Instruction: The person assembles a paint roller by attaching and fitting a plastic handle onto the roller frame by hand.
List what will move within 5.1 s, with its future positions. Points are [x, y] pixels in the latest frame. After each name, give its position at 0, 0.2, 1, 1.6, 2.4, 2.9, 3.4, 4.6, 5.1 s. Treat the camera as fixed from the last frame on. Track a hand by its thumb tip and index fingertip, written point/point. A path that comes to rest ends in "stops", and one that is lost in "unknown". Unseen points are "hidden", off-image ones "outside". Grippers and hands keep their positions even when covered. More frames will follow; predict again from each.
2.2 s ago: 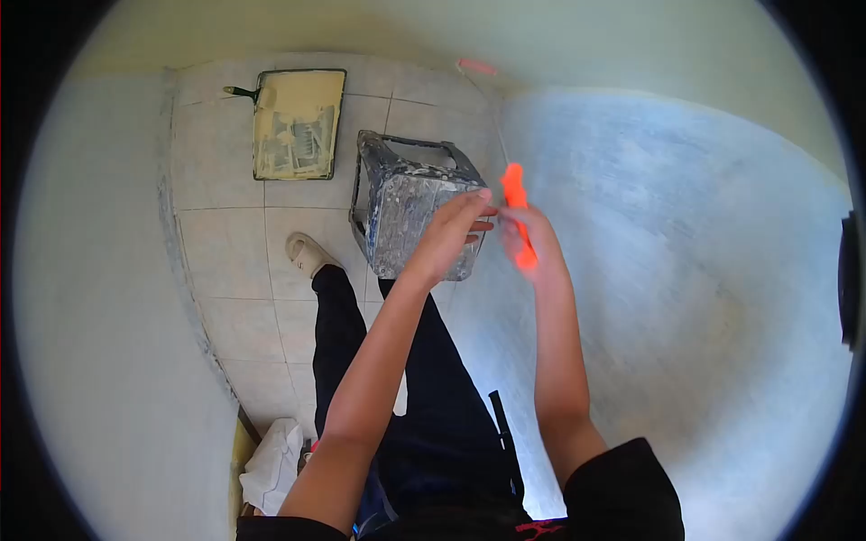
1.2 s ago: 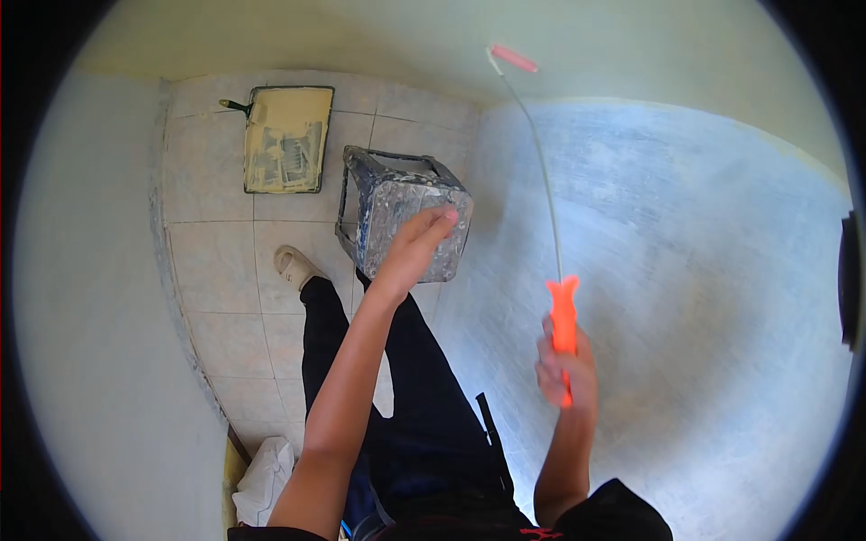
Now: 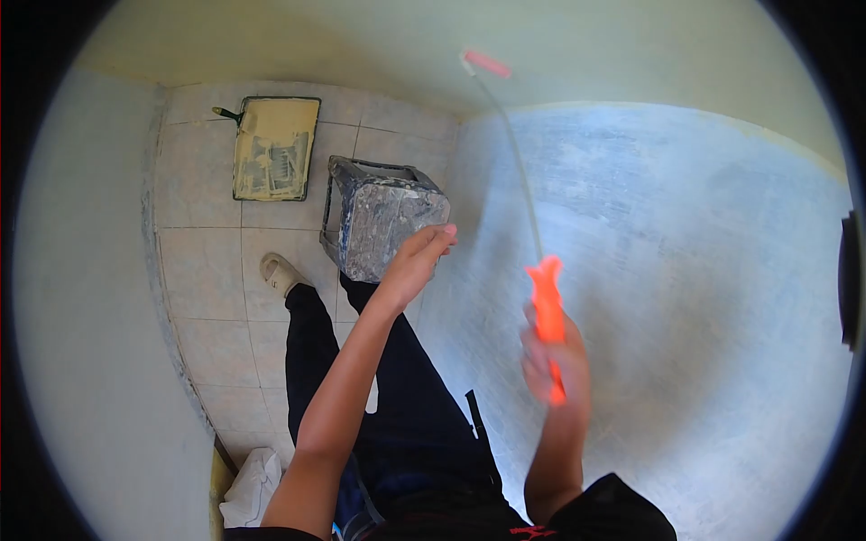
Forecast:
small paint roller with orange handle: [544, 270] [561, 301] [470, 187] [465, 179] [454, 317] [262, 224] [255, 248] [283, 307] [252, 243]
left hand: [451, 229]/[456, 230] [457, 226]/[464, 228] [459, 203]/[469, 205] [415, 194]/[431, 197] [354, 239]/[371, 240] [236, 258]/[253, 254] [219, 276]/[237, 272] [251, 300]/[260, 297] [229, 279]/[240, 280]
right hand: [528, 336]/[530, 313] [543, 375]/[546, 347] [465, 235]/[464, 226] [461, 218]/[465, 216] [474, 339]/[448, 354] [272, 230]/[269, 248] [263, 251]/[257, 269] [290, 312]/[288, 335] [260, 250]/[251, 272]

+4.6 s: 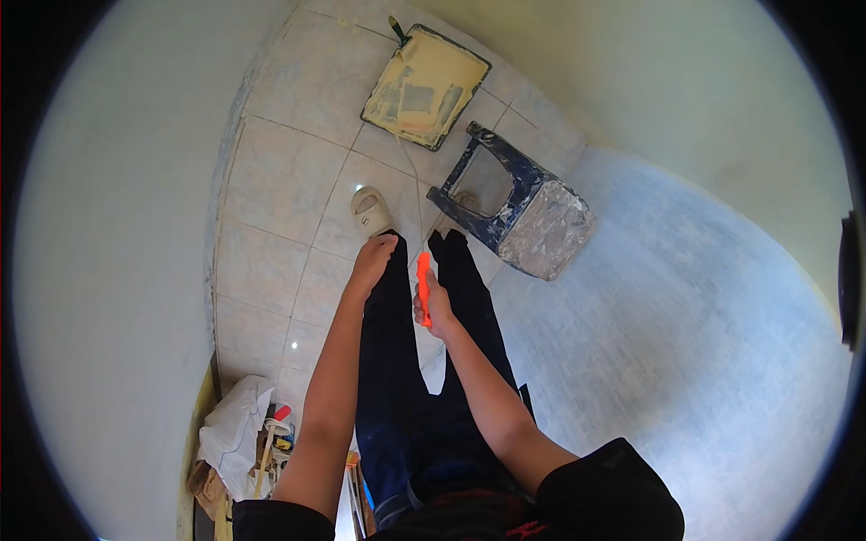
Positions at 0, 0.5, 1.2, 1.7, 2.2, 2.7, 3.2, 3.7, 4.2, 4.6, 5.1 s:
small paint roller with orange handle: [424, 258] [414, 179] [411, 247] [407, 245] [413, 225] [421, 213] [424, 205] [423, 225] [427, 239] [422, 244] [421, 237]
left hand: [395, 239]/[395, 238] [380, 207]/[378, 211] [407, 225]/[393, 240] [406, 245]/[401, 264] [417, 223]/[407, 243] [424, 215]/[416, 237] [428, 209]/[418, 231] [424, 225]/[429, 241] [429, 238]/[434, 252] [422, 237]/[432, 250] [421, 231]/[429, 248]
right hand: [432, 266]/[418, 288] [421, 190]/[401, 209] [420, 252]/[402, 276] [413, 253]/[392, 268] [420, 235]/[399, 250] [428, 224]/[412, 242] [433, 217]/[419, 240] [426, 235]/[410, 248] [427, 248]/[409, 264] [423, 248]/[410, 265] [422, 241]/[405, 258]

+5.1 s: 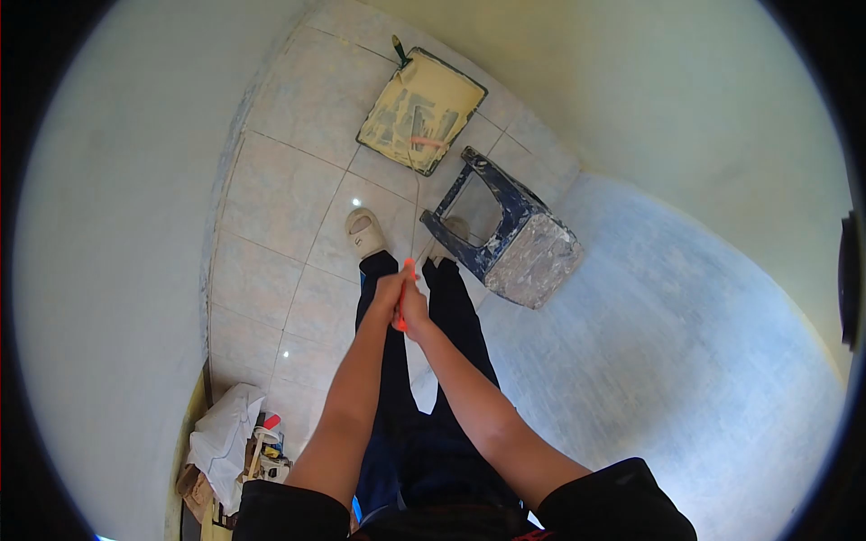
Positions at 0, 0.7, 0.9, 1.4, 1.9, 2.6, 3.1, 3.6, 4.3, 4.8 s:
small paint roller with orange handle: [410, 265] [403, 258] [401, 228] [485, 287] [603, 277] [657, 302] [642, 257] [670, 350] [649, 276] [661, 301]
left hand: [410, 260]/[417, 275] [404, 257]/[408, 272] [405, 232]/[407, 251] [487, 292]/[485, 305] [599, 287]/[588, 299] [651, 320]/[641, 326] [633, 268]/[620, 276] [665, 380]/[661, 363] [635, 296]/[631, 292] [653, 327]/[646, 321]
right hand: [410, 270]/[393, 285] [405, 265]/[385, 275] [401, 240]/[380, 252] [490, 313]/[467, 329] [604, 296]/[592, 304] [661, 326]/[642, 335] [649, 272]/[632, 285] [668, 388]/[656, 372] [648, 299]/[638, 300] [657, 329]/[646, 328]

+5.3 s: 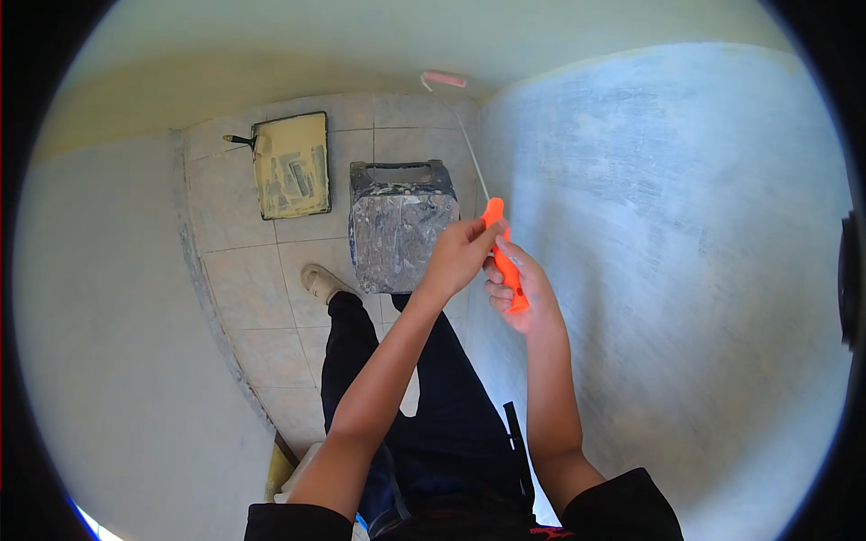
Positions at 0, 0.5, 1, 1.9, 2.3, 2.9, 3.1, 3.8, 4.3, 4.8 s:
small paint roller with orange handle: [494, 207] [512, 257] [515, 344] [481, 200] [498, 184] [528, 204] [537, 240] [545, 237] [519, 180] [497, 189]
left hand: [500, 221]/[498, 240] [517, 295]/[515, 306] [519, 350]/[536, 333] [485, 201]/[489, 214] [508, 191]/[513, 206] [539, 227]/[540, 229] [553, 259]/[555, 260] [557, 254]/[562, 272] [531, 195]/[528, 213] [498, 200]/[500, 214]
right hand: [502, 232]/[497, 253] [487, 347]/[496, 328] [498, 396]/[493, 394] [487, 213]/[475, 215] [503, 206]/[498, 202] [531, 235]/[537, 226] [550, 270]/[548, 264] [572, 266]/[533, 273] [536, 189]/[516, 219] [515, 195]/[500, 217]

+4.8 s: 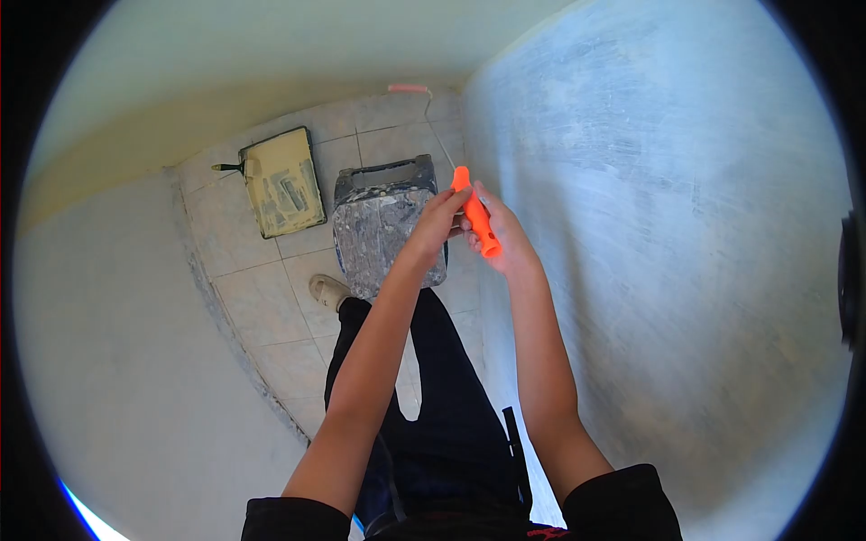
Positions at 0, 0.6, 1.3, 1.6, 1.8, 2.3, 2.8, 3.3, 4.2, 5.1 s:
small paint roller with orange handle: [461, 176] [517, 205] [475, 141] [527, 215] [545, 228] [474, 145] [477, 158] [519, 206] [513, 184] [513, 178]
left hand: [465, 187]/[471, 202] [523, 254]/[527, 236] [483, 160]/[493, 173] [539, 284]/[536, 241] [557, 299]/[552, 254] [447, 158]/[452, 163] [428, 155]/[435, 159] [423, 177]/[428, 199] [436, 180]/[432, 199] [435, 181]/[431, 197]
right hand: [479, 179]/[469, 205] [530, 244]/[512, 250] [481, 151]/[484, 175] [544, 266]/[520, 260] [565, 283]/[537, 268] [476, 164]/[479, 181] [480, 187]/[480, 195] [519, 247]/[510, 240] [523, 223]/[514, 225] [518, 215]/[509, 221]

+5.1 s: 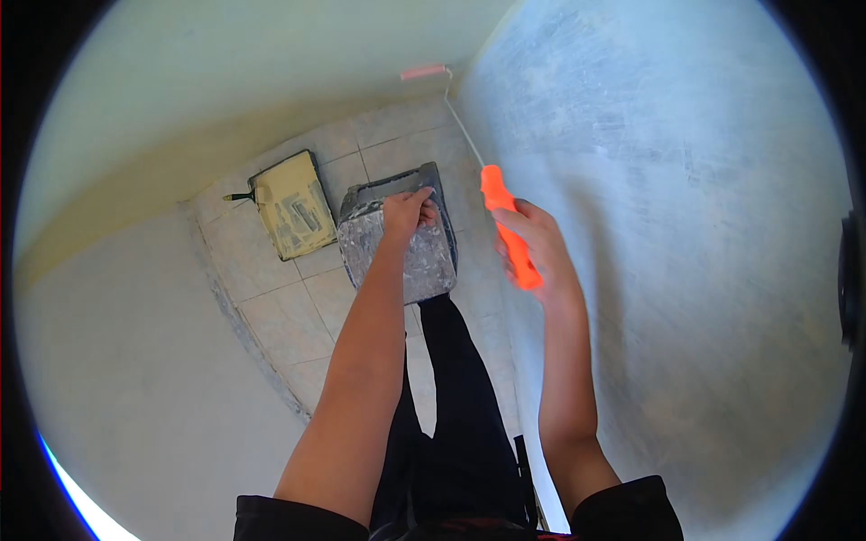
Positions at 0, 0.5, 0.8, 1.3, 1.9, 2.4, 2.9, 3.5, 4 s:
small paint roller with orange handle: [491, 174] [519, 204] [578, 286] [521, 204] [499, 184] [533, 230] [559, 257] [507, 179] [483, 157]
right hand: [498, 212]/[496, 219] [532, 262]/[525, 250] [586, 375]/[576, 317] [534, 273]/[527, 252] [510, 236]/[505, 230] [545, 295]/[539, 271] [558, 311]/[558, 277] [512, 216]/[511, 211] [485, 188]/[486, 185]

